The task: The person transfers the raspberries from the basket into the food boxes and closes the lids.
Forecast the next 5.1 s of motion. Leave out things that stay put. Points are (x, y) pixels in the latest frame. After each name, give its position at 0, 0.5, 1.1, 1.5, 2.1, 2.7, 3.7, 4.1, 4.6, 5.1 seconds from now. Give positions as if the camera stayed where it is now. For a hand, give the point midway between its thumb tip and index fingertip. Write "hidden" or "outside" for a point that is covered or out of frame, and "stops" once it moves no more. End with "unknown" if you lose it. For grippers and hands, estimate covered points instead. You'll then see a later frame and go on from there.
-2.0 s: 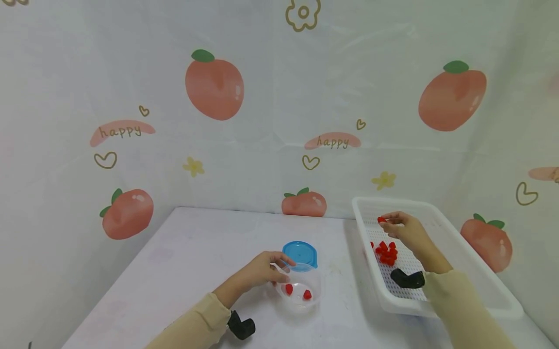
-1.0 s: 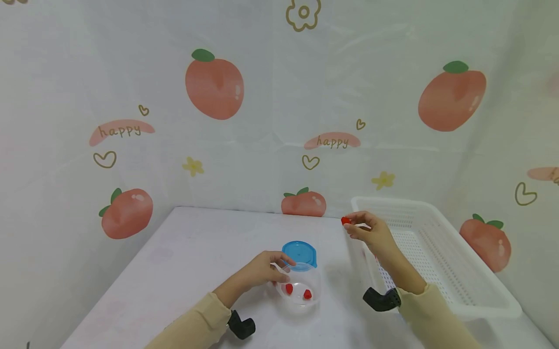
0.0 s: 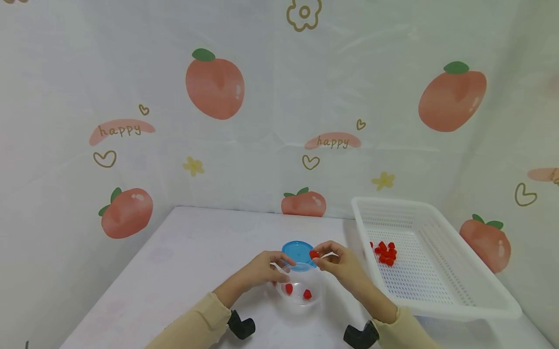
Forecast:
red raspberry: (314, 255) (309, 261) (308, 267) (307, 269) (307, 270) (306, 272) (293, 283) stops
right hand: (311, 257) (307, 264) (306, 271) (305, 273) (305, 274) (305, 273) (306, 271) (306, 269) (316, 251) (340, 219)

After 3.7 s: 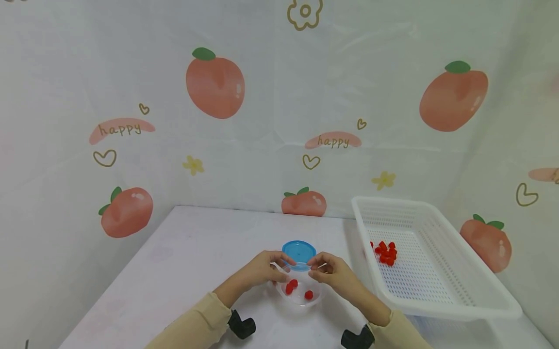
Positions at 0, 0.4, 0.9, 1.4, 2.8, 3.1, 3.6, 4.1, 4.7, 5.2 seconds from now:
right hand: (306, 271) (306, 269) (316, 251) (340, 218) (394, 212) (396, 217) (388, 230) (390, 241) (391, 253) (395, 265)

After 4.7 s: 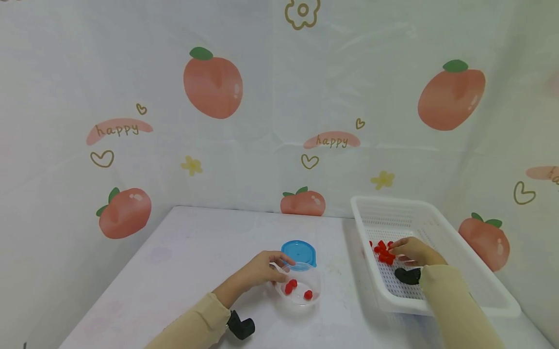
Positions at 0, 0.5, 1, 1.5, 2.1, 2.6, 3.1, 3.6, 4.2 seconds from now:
red raspberry: hidden (392, 262) (394, 263) (394, 250) (390, 231) (386, 219) (377, 213) (357, 215) (330, 236)
right hand: (390, 252) (394, 264) (393, 266) (393, 254) (388, 234) (384, 221) (375, 214) (355, 218) (326, 239)

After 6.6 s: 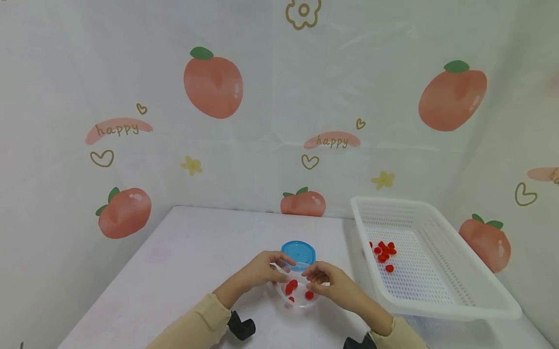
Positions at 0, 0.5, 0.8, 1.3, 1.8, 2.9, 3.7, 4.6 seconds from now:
right hand: (303, 283) (303, 281) (306, 275) (316, 253) (347, 210) (395, 216) (387, 248) (386, 268)

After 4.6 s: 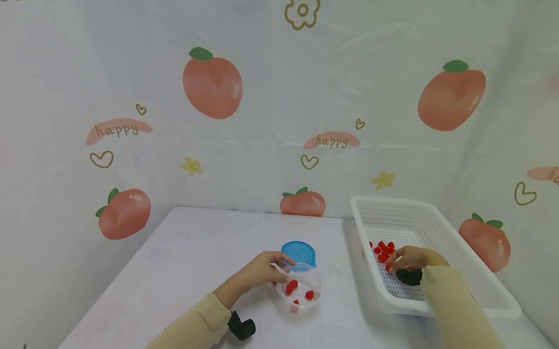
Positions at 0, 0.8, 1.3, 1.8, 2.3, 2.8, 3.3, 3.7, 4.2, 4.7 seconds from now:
red raspberry: (389, 268) (389, 268) (388, 264) (387, 250) (388, 227) (380, 208) (350, 210) (329, 231) (310, 259) (310, 267)
right hand: (386, 268) (388, 270) (388, 268) (387, 256) (386, 230) (379, 208) (348, 214) (325, 235) (307, 262) (306, 268)

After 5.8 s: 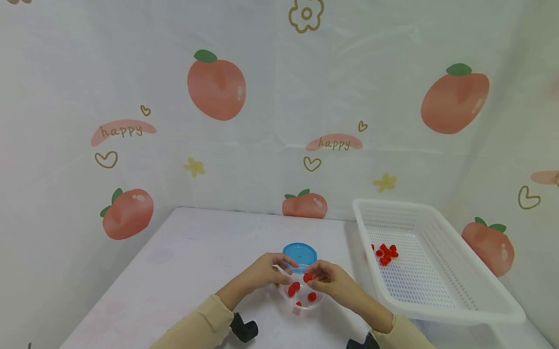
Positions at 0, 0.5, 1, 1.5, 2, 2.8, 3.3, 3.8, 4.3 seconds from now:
red raspberry: (307, 277) (307, 278) (304, 293) stops
right hand: (303, 281) (303, 282) (304, 281) (305, 278) (310, 264) (353, 207) (384, 204) (406, 222) (400, 237)

